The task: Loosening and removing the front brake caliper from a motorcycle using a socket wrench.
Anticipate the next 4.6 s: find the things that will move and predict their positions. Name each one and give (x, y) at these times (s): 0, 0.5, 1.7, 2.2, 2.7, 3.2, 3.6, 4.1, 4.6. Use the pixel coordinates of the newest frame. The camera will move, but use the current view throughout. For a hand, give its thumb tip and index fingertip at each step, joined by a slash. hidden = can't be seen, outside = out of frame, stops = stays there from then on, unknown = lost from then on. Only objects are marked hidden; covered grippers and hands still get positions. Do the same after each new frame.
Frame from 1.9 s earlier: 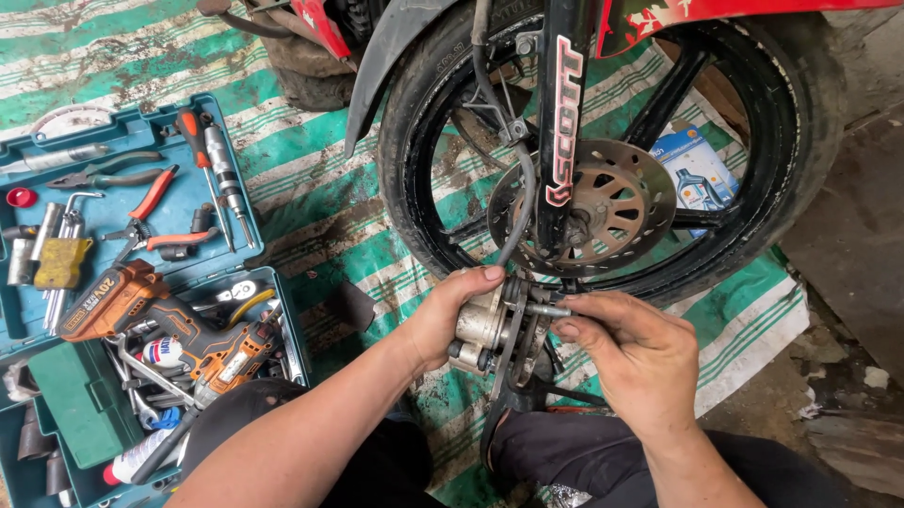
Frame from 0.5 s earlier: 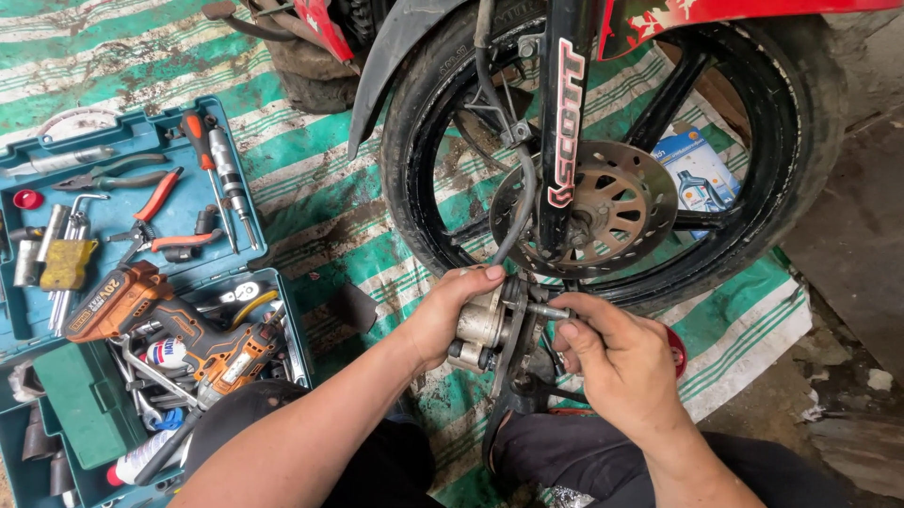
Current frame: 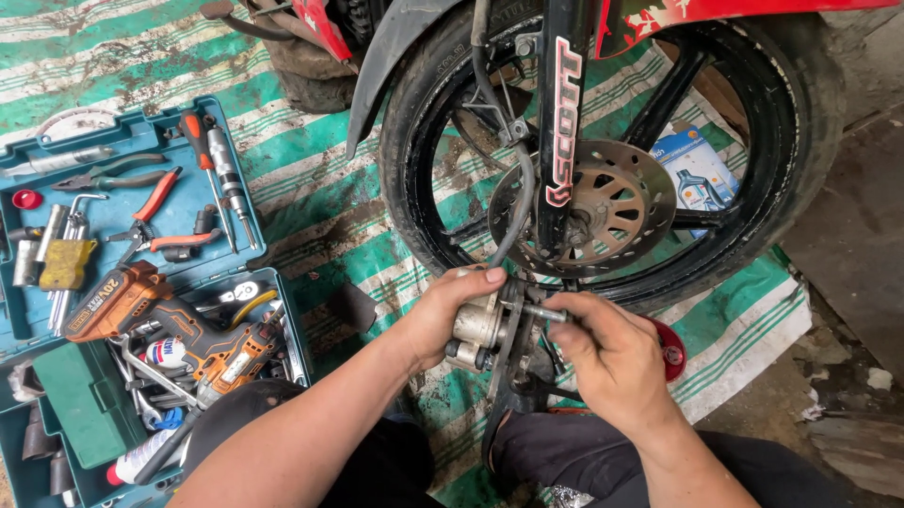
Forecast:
silver brake caliper: (494, 330) (494, 333) (539, 345) (537, 345) (522, 338) (529, 337) (536, 327) (536, 323) (486, 326)
silver caliper bolt: (545, 313) (547, 318) (578, 294) (584, 295) (588, 297) (590, 291) (575, 297) (557, 303) (538, 310)
left hand: (495, 275)/(500, 297) (493, 282)/(495, 291) (529, 307)/(497, 320) (527, 294)/(501, 308) (507, 255)/(516, 315) (501, 247)/(518, 301) (491, 244)/(519, 302) (484, 254)/(533, 299) (498, 257)/(491, 278)
right hand: (550, 330)/(549, 307) (546, 335)/(547, 314) (594, 286)/(572, 290) (600, 287)/(572, 289) (591, 300)/(566, 295) (590, 293)/(572, 287) (593, 285)/(573, 285) (597, 289)/(570, 286) (535, 318)/(533, 308)

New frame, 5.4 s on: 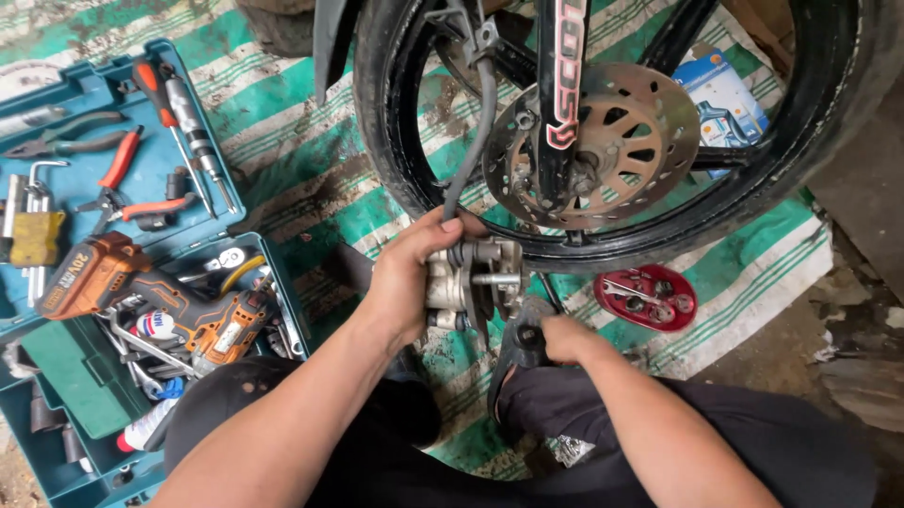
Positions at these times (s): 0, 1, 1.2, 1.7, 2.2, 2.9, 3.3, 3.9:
silver brake caliper: (469, 288) (445, 281) (442, 287) (424, 287) (437, 290) (449, 296) (436, 290) (453, 292)
silver caliper bolt: (497, 279) (488, 286) (494, 285) (485, 288) (491, 290) (495, 305) (486, 281) (499, 279)
dark socket: hidden hidden hidden (539, 291) (531, 297) (538, 314) (532, 289) (546, 278)
black extension bar: (551, 294) (544, 276) (545, 285) (553, 364) (531, 373) (497, 414) (517, 428) (519, 368)
left hand: (462, 226)/(485, 221) (441, 235)/(460, 224) (437, 226)/(451, 226) (420, 227)/(443, 230) (425, 229)/(449, 223) (449, 246)/(455, 240) (435, 218)/(454, 242) (446, 221)/(455, 239)
right hand: (551, 342)/(552, 343) (550, 298)/(562, 300) (557, 299)/(567, 296) (619, 322)/(598, 280) (599, 328)/(584, 290) (588, 346)/(579, 310) (607, 367)/(588, 300) (595, 306)/(622, 290)

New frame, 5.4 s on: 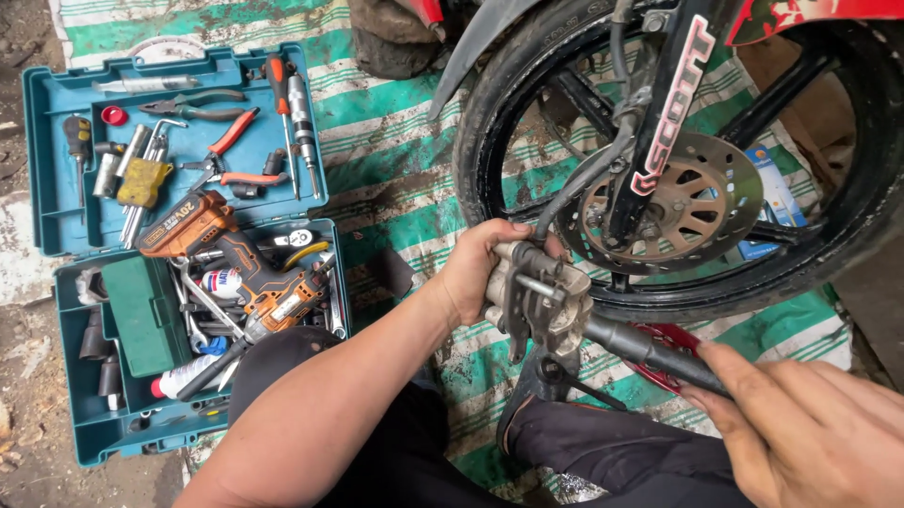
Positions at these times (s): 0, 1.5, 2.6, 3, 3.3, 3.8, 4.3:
silver brake caliper: (540, 294) (515, 293) (533, 257) (529, 248) (526, 242) (530, 246) (533, 250)
dark socket: (607, 333) (592, 297) (560, 284) (548, 279) (548, 276) (554, 281) (554, 290)
black extension bar: (678, 365) (672, 316) (615, 300) (590, 292) (590, 290) (588, 296) (577, 301)
left hand: (518, 229)/(554, 251) (535, 241)/(539, 251) (569, 292)/(536, 205) (556, 305)/(547, 269) (551, 293)/(546, 265) (548, 300)/(544, 272) (548, 307)/(547, 278)
right hand: (709, 393)/(716, 345) (688, 341)/(680, 307) (615, 316)/(623, 299) (591, 306)/(602, 287) (594, 303)/(606, 282) (607, 307)/(597, 309) (577, 314)/(579, 316)

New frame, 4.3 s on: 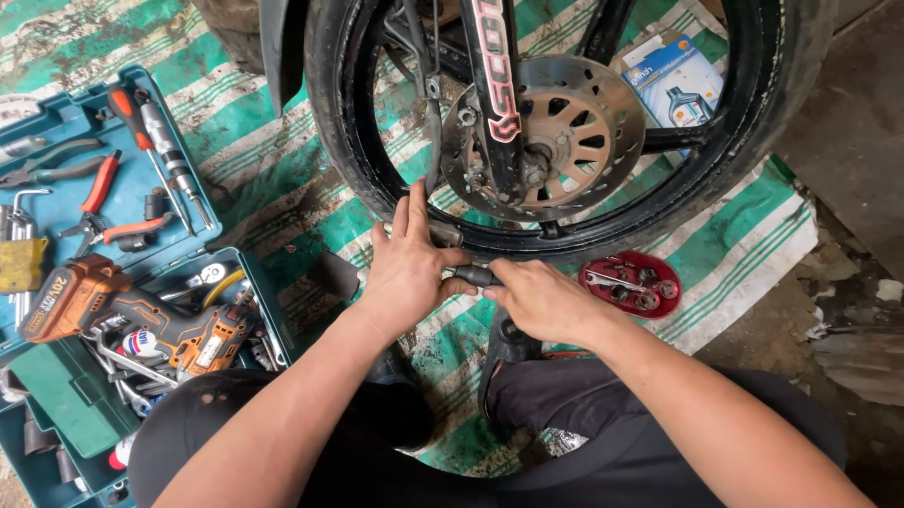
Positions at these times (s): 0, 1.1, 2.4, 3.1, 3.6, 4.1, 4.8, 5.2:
silver brake caliper: (441, 237) (438, 243) (397, 259) (404, 263) (417, 271) (436, 263) (426, 251) (423, 256)
silver caliper bolt: hidden hidden hidden hidden (449, 258) (470, 243) hidden hidden
dark socket: (472, 274) (474, 268) (427, 249) (450, 258) (491, 252) (503, 239) (478, 253) (477, 248)
black extension bar: (496, 279) (561, 293) hidden hidden hidden hidden hidden hidden
black ratchet wrench: (518, 333) (518, 333) (500, 287) (493, 299) (496, 296) (506, 288) (502, 314) (497, 308)
left hand: (471, 293)/(464, 262) (479, 286)/(470, 261) (436, 266)/(430, 241) (452, 280)/(445, 254) (430, 238)/(393, 182) (450, 231)/(448, 224) (455, 237)/(430, 227) (450, 225)/(431, 227)
right hand: (496, 294)/(504, 293) (565, 333)/(568, 325) (541, 227)/(493, 255) (522, 244)/(487, 286) (542, 250)/(488, 266) (554, 228)/(499, 251) (511, 236)/(486, 268) (531, 225)/(484, 256)

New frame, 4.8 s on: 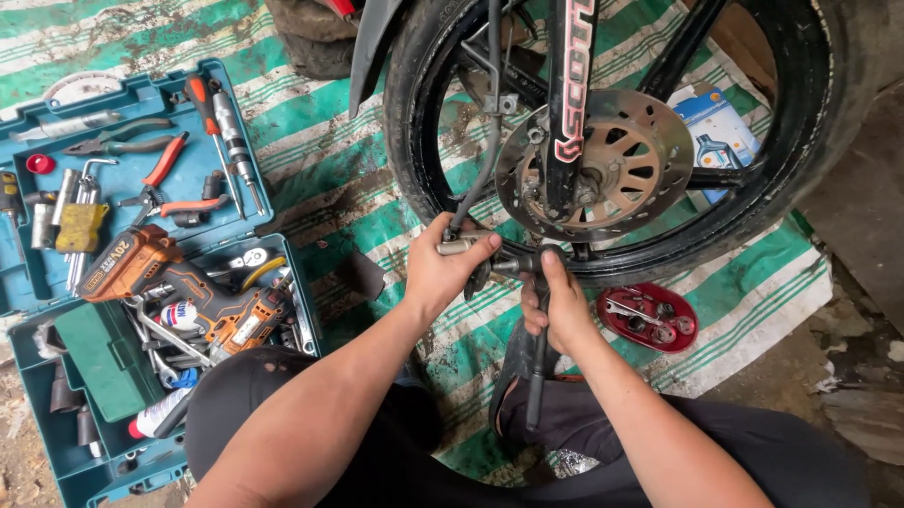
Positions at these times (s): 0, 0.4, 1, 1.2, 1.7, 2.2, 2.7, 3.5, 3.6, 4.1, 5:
silver brake caliper: (472, 255) (468, 260) (478, 276) stops
silver caliper bolt: hidden hidden (502, 251) (505, 246) (510, 236) (491, 231) (491, 233) (493, 230) (496, 235) (500, 248) hidden
dark socket: (518, 262) (517, 258) (538, 253) (543, 248) (542, 239) (528, 236) (526, 235) (530, 234) (532, 240) (534, 254) (537, 266)
black ratchet wrench: (541, 322) (538, 315) (560, 288) (564, 281) (555, 290) (547, 297) (548, 293) (551, 287) (548, 290) (550, 288) (567, 286)
left hand: (503, 245)/(476, 233) (499, 232)/(477, 233) (511, 223)/(493, 242) (508, 215)/(478, 233) (505, 230)/(487, 231) (482, 210)/(480, 237) (484, 207)/(480, 238) (481, 215)/(479, 237) (483, 218)/(479, 235) (493, 225)/(478, 226) (510, 234)/(490, 240)
right hand: (552, 249)/(524, 278) (573, 242)/(523, 266) (581, 248)/(539, 254) (581, 251)/(544, 251) (591, 263)/(538, 217) (574, 288)/(532, 216) (569, 287)/(539, 208) (574, 278)/(543, 204) (542, 278)/(540, 226) (537, 255)/(540, 244) (536, 269)/(553, 257)

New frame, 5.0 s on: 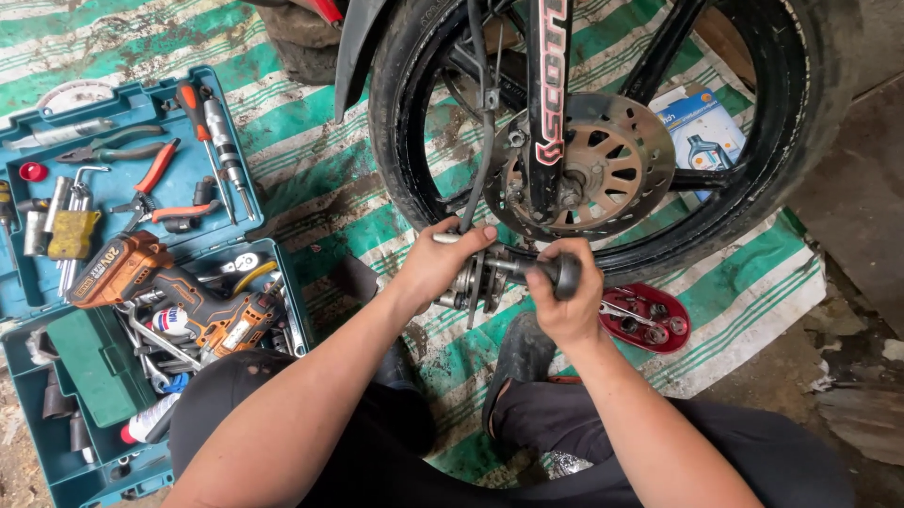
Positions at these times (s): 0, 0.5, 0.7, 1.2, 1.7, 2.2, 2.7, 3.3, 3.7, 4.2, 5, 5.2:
silver brake caliper: (472, 277) (468, 263) (466, 284) (469, 282) (462, 273) (474, 276) (468, 283) (464, 261) (465, 289) (462, 258) (472, 269) (467, 265)
dark socket: (528, 267) (514, 263) (533, 280) (524, 273) (513, 278) (520, 272) (523, 292) (500, 274) (520, 294) (501, 269) (524, 270) (506, 281)
black ratchet wrench: (559, 286) (537, 325) (561, 296) (558, 289) (546, 304) (559, 292) (554, 309) (524, 350) (552, 310) (518, 339) (555, 295) (521, 349)
left hand: (501, 235)/(483, 241) (492, 235)/(469, 235) (496, 238)/(483, 248) (483, 234)/(474, 247) (480, 235)/(472, 241) (488, 232)/(480, 244) (488, 240)/(481, 244) (472, 233)/(461, 219) (480, 241)/(477, 251) (472, 224)/(458, 216) (480, 229)/(468, 236) (476, 235)/(461, 225)
right hand: (527, 270)/(545, 257) (538, 240)/(530, 277) (518, 282)/(539, 269) (525, 270)/(536, 274) (523, 272)/(526, 289) (533, 262)/(542, 281) (511, 296)/(533, 288) (528, 259)/(523, 299) (505, 303)/(540, 281) (526, 256)/(521, 294) (535, 258)/(538, 281) (530, 263)/(525, 300)

